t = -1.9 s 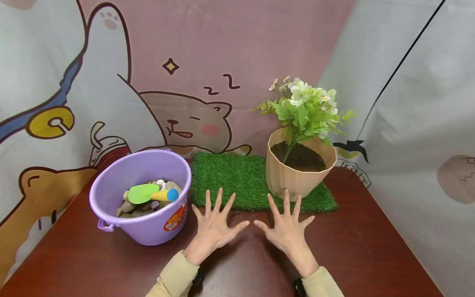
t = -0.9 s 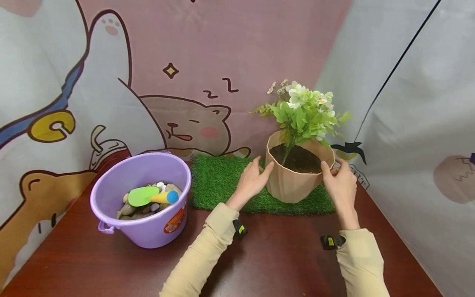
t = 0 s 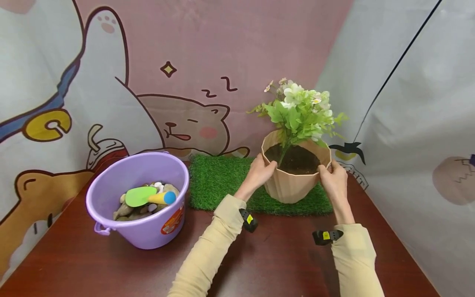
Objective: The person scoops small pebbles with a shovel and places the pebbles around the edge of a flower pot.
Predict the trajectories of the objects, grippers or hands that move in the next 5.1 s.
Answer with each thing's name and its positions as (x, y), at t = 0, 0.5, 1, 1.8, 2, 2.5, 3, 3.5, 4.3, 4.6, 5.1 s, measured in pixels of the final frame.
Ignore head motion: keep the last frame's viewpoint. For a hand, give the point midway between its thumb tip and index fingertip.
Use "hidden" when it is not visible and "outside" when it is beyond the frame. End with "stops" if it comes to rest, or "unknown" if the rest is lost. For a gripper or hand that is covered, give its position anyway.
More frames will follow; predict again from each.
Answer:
beige flower pot with plant: (294, 169) (278, 165) (250, 167) stops
purple bucket of pebbles: (140, 201) (140, 201) (140, 201) (140, 201) (140, 201) (140, 201) (140, 201) (141, 202) (148, 203) (155, 206) (166, 209)
left hand: (277, 161) (258, 156) (232, 155) (229, 155) (230, 156) (228, 168) (155, 166) (93, 191) (99, 197) (107, 200) (120, 201)
right hand: (329, 169) (312, 162) (285, 164) (280, 159) (284, 156) (238, 166) (197, 178) (187, 178) (195, 185) (203, 188) (214, 193)

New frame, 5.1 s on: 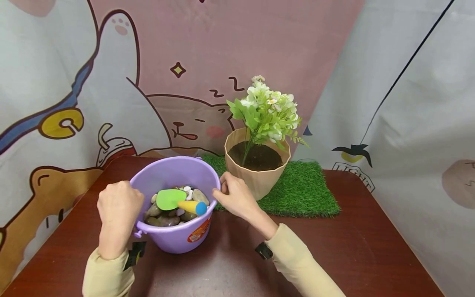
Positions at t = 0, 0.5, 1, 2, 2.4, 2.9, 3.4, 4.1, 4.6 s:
purple bucket of pebbles: (175, 205) (187, 209) (200, 213) (228, 223) (239, 225) (255, 226) (259, 227) stops
green toy shovel with yellow handle: (180, 202) (180, 202) (180, 202) (180, 202) (180, 202) (180, 202) (180, 202) (267, 214) (292, 199)
left hand: (132, 196) (144, 199) (158, 202) (183, 210) (195, 208) (215, 205) (218, 205) stops
right hand: (222, 190) (235, 195) (250, 202) (281, 216) (291, 220) (310, 223) (303, 211) (282, 220) (307, 192)

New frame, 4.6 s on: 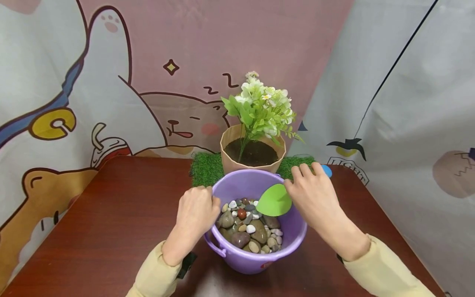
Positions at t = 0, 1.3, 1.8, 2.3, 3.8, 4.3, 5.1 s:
green toy shovel with yellow handle: (287, 193) (278, 211) (278, 210) (268, 202) (259, 210) (267, 207) (275, 197)
scoop of small white and gray pebbles: (252, 211) (252, 211) (252, 211) (240, 203) (237, 213) (240, 210) (240, 195)
left hand: (216, 201) (218, 189) stops
right hand: (303, 187) (296, 205) (294, 203) (284, 199) (271, 210) (283, 205) (296, 196)

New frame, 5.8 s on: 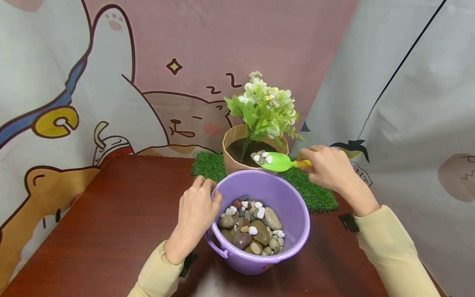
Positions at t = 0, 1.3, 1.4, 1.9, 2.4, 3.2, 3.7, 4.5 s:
green toy shovel with yellow handle: (292, 163) (282, 142) (283, 141) (295, 148) (299, 165) (273, 206) (271, 210) (260, 212)
right hand: (308, 165) (297, 143) (299, 144) (310, 156) (323, 171) (287, 201) (282, 208) (274, 209)

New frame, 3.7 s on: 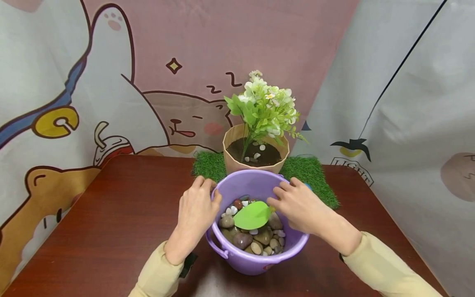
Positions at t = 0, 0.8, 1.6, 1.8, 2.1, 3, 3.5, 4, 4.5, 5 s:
green toy shovel with yellow handle: (272, 210) (260, 211) (276, 195) (285, 183) (295, 166) (286, 149) (281, 152) (279, 153) (283, 151) (292, 160)
round gray-beige pebble: (227, 221) (226, 220) (239, 200) (247, 184) (260, 163) (258, 146) (252, 151) stops
right hand: (283, 208) (274, 208) (294, 191) (301, 182) (311, 165) (297, 147) (288, 149) (292, 151) (295, 152) (308, 162)

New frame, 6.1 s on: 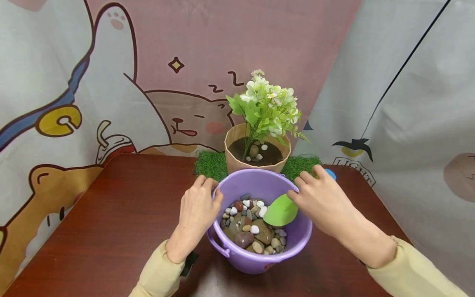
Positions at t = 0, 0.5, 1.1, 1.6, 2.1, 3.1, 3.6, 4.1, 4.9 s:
green toy shovel with yellow handle: (292, 201) (289, 215) (288, 207) (282, 210) (273, 207) (261, 204) (266, 203) (281, 191) (297, 162)
large olive-brown pebble: (261, 230) (261, 230) (261, 230) (245, 228) (236, 224) (232, 217) (236, 216) (250, 197) (266, 159)
right hand: (309, 196) (301, 202) (304, 198) (294, 202) (285, 200) (277, 199) (280, 198) (297, 186) (314, 161)

